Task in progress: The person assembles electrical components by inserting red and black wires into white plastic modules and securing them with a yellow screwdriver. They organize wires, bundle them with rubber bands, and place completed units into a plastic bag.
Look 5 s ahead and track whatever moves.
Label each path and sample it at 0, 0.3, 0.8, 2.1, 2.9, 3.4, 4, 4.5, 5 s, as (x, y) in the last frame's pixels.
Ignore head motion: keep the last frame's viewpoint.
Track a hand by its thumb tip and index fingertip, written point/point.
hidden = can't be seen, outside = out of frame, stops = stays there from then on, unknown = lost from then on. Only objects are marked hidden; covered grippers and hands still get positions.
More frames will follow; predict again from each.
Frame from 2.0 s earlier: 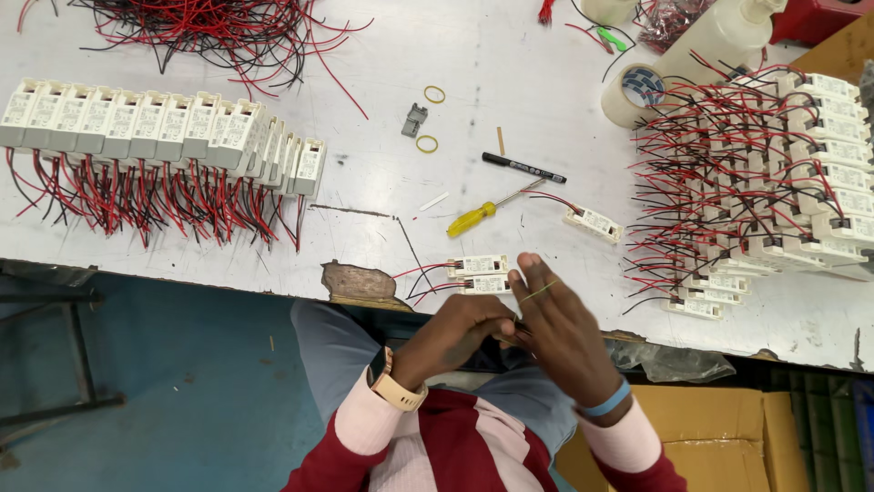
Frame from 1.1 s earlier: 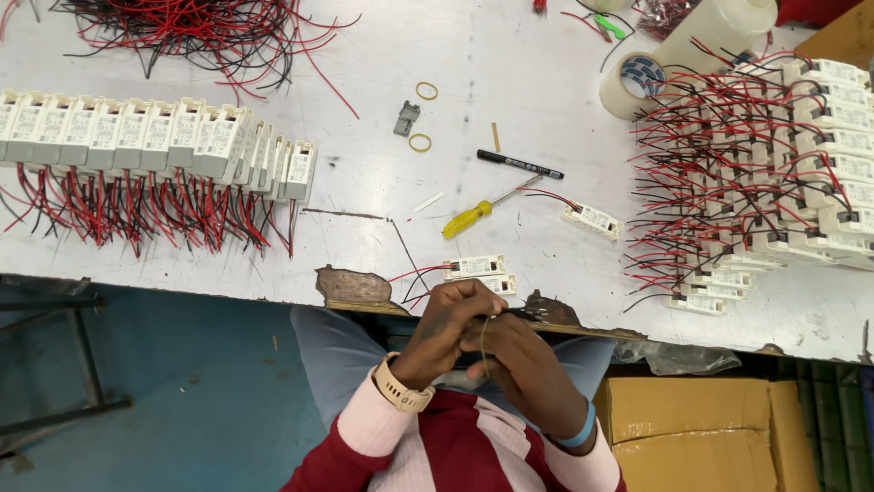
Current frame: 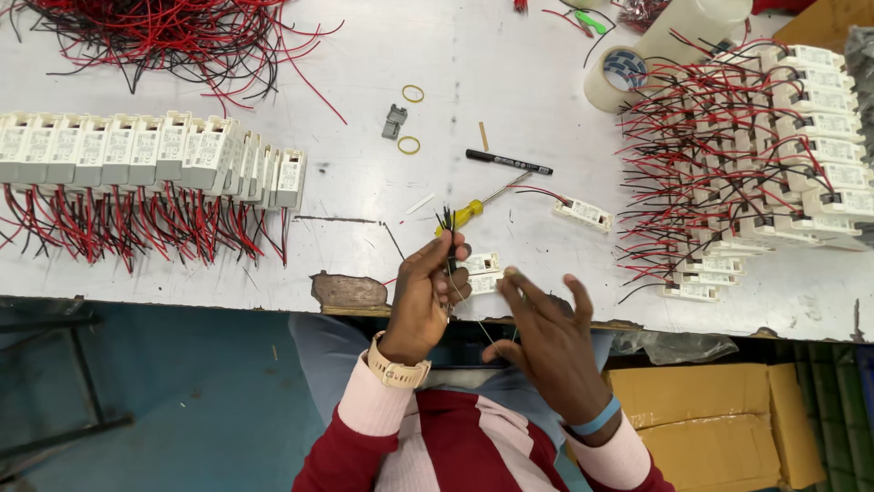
bundle of short black wires: (448, 246) (458, 251) (476, 273) (501, 276) (471, 290) (477, 292) (447, 278) (478, 294) (496, 290)
yellow-green rubber band: (475, 317) (484, 288) (475, 300) (500, 288) (512, 292) (488, 289) (467, 291) (482, 294) hidden
left hand: (444, 235)/(459, 245) (456, 245)/(468, 247) (469, 259)/(486, 269) (492, 274)/(503, 279) (460, 273)/(488, 287) (482, 286)/(481, 293) (435, 270)/(452, 276) (470, 278)/(471, 294) (479, 280)/(475, 283)
right hand: (486, 356)/(508, 290) (468, 340)/(506, 254) (479, 308)/(486, 271) (500, 291)/(506, 288) (541, 286)/(535, 269) (475, 312)/(491, 256) (487, 303)/(505, 273) (487, 284)/(479, 269) (493, 278)/(488, 279)

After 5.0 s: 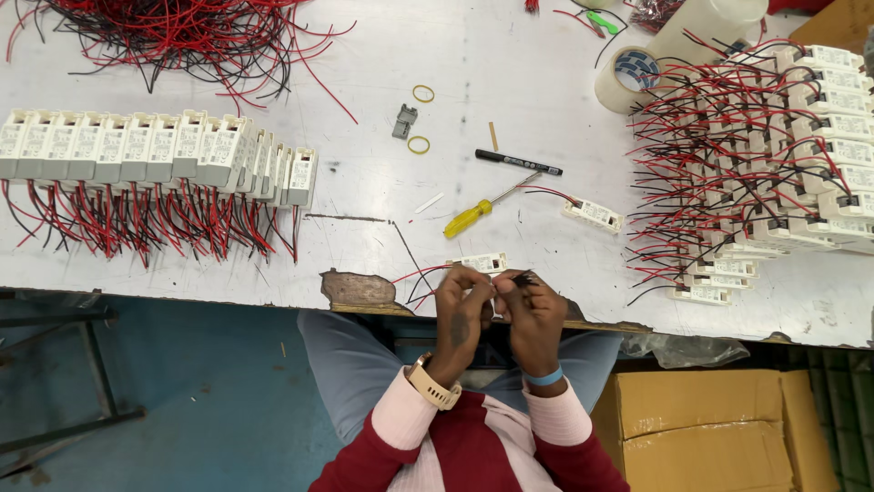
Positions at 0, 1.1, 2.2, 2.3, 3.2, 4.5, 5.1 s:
bundle of short black wires: (503, 292) (517, 294) (494, 264) (497, 274) (479, 249) (499, 269) (520, 284)
yellow-green rubber band: hidden hidden (507, 261) (504, 265) (476, 324) (490, 285) hidden
left hand: (486, 282)/(482, 285) (516, 284)/(530, 304) (491, 270)/(492, 269) (487, 278)/(490, 274) (476, 254)/(486, 266) (491, 263)/(505, 278) (505, 289)/(517, 293)
right hand: (500, 280)/(495, 281) (522, 269)/(513, 275) (503, 291)/(511, 234) (507, 293)/(509, 232) (466, 367)/(474, 324) (517, 324)/(493, 302) (517, 282)/(514, 276)

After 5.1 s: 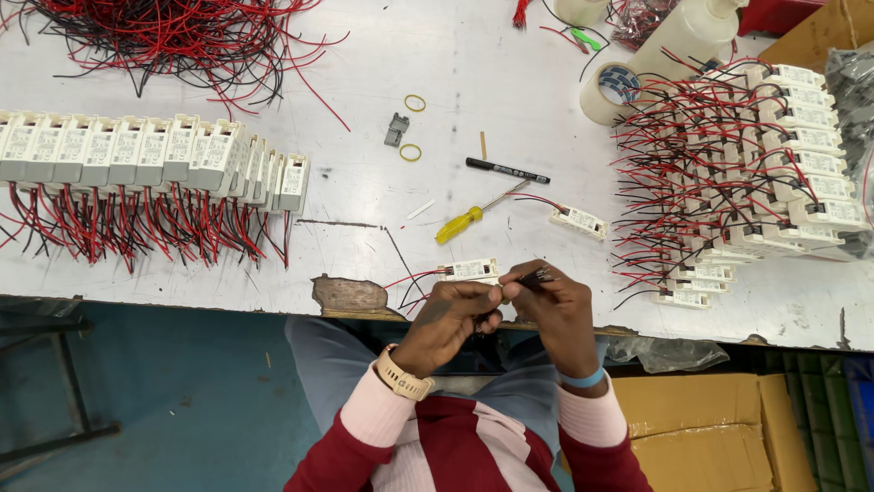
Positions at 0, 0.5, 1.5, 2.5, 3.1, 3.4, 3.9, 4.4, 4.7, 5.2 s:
bundle of short black wires: (511, 288) (516, 274) (508, 274) (541, 270) (536, 272) (493, 269) (501, 155) (524, 43) stops
yellow-green rubber band: hidden hidden (497, 269) (537, 273) hidden hidden hidden hidden hidden hidden
white module with red and black wires: (490, 289) (490, 289) (490, 289) (490, 289) (490, 289) (490, 289) (490, 289) (490, 289) (490, 289) (482, 304)
left hand: (496, 293)/(508, 298) (516, 286)/(510, 261) (469, 239)/(493, 230) (496, 289)/(495, 277) (497, 277)/(504, 264) (454, 232)/(501, 226) (422, 250)/(414, 237) (447, 283)/(437, 263) (441, 283)/(436, 270) (434, 302)/(436, 290)
right hand: (508, 286)/(505, 281) (528, 271)/(517, 270) (526, 274)/(522, 272) (555, 255)/(540, 265) (530, 261)/(520, 269) (479, 271)/(474, 276) (485, 174)/(504, 190) (522, 180)/(532, 165) (523, 211)/(521, 204) (483, 317)/(485, 296)

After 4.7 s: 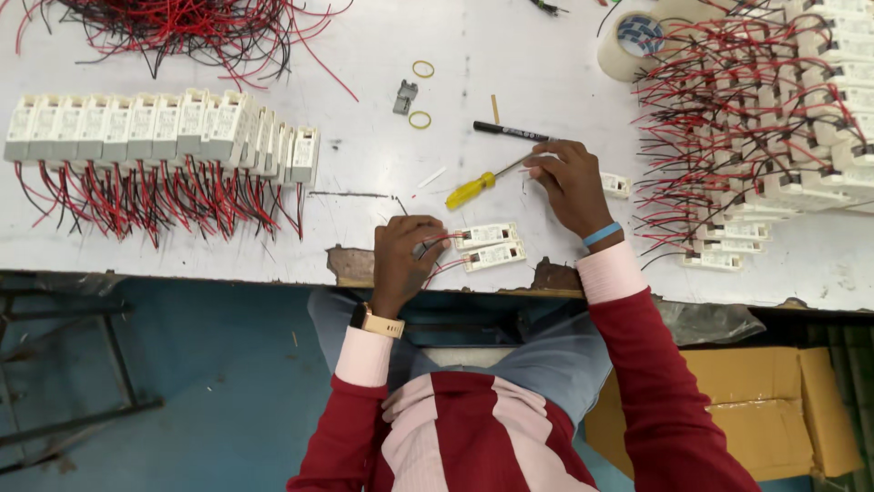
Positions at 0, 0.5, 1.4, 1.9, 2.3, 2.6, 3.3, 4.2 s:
small gray plastic cap: (402, 105) (402, 105) (391, 89) (487, 204) (464, 224) (468, 227) (463, 223) (466, 235)
left hand: (450, 243)/(444, 230) (443, 263)/(444, 249) (393, 220)/(388, 209) (435, 236)/(431, 229) (440, 236)/(444, 227) (439, 239)/(444, 228) (446, 237)/(446, 229) (449, 234)/(448, 229)
right hand: (534, 166)/(531, 159) (494, 276)/(494, 253) (388, 108)/(392, 107) (480, 205)/(471, 196) (464, 236)/(461, 222) (469, 240)/(461, 217) (471, 234)/(458, 221) (465, 240)/(458, 224)

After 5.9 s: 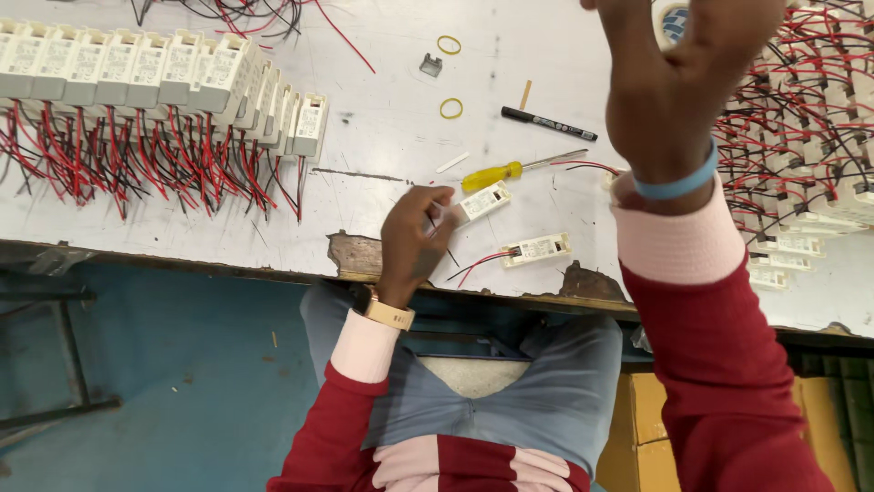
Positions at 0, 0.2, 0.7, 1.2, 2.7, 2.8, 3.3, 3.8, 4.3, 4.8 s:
white module with red and black wires: (481, 204) (456, 195) (304, 95) (327, 109) stops
white module with red and black wires: (535, 250) (535, 250) (533, 246) (540, 239) (549, 244) (548, 242) (541, 243) (543, 238) (551, 240) (554, 239)
small gray plastic cap: (457, 215) (436, 209) (382, 172) (323, 131) stops
small gray plastic cap: (430, 66) (430, 66) (430, 66) hidden (523, 248) (521, 248) (518, 251) (520, 244) stops
left hand: (454, 215)/(450, 195) (454, 214)/(434, 187) (311, 122)/(300, 114) (443, 75)/(455, 58) (506, 239)/(508, 232) (508, 241)/(508, 235) (501, 240)/(504, 234) (503, 240)/(504, 234) (502, 245)/(501, 233) (506, 246)/(493, 242)
right hand: outside/(601, 18) (544, 157)/(547, 148) (531, 261)/(524, 225) (535, 256)/(530, 226) (531, 259)/(524, 227) (530, 259)/(522, 232) (528, 261)/(521, 236) (536, 266)/(523, 243) (562, 228)/(562, 197) (477, 150)/(481, 134)

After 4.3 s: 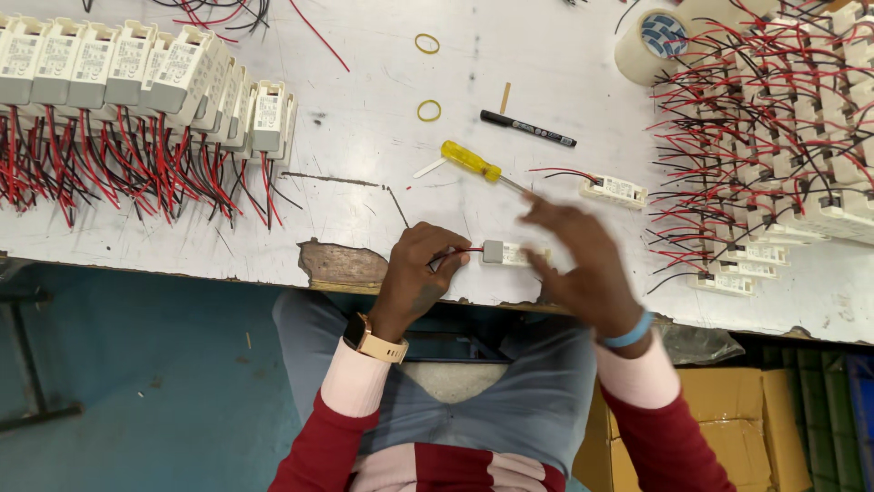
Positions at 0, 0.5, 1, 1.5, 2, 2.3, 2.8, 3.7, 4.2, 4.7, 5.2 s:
white module with red and black wires: (515, 254) (518, 254) (522, 253) (499, 260) (267, 72) (274, 110) (274, 110) hidden hidden hidden hidden
left hand: (466, 257)/(465, 245) (470, 258)/(457, 254) (471, 260)/(461, 252) (475, 268)/(469, 234) (301, 98)/(289, 62) (323, 131)/(332, 101) (372, 150)/(353, 110) (476, 208)/(443, 154) (479, 207)/(454, 160) stops
right hand: (526, 244)/(524, 211) (439, 158)/(442, 141) (474, 171)/(477, 145) (502, 272)/(502, 232) (506, 263)/(509, 236) (507, 262)/(508, 239) (507, 258)/(506, 239) outside outside outside outside

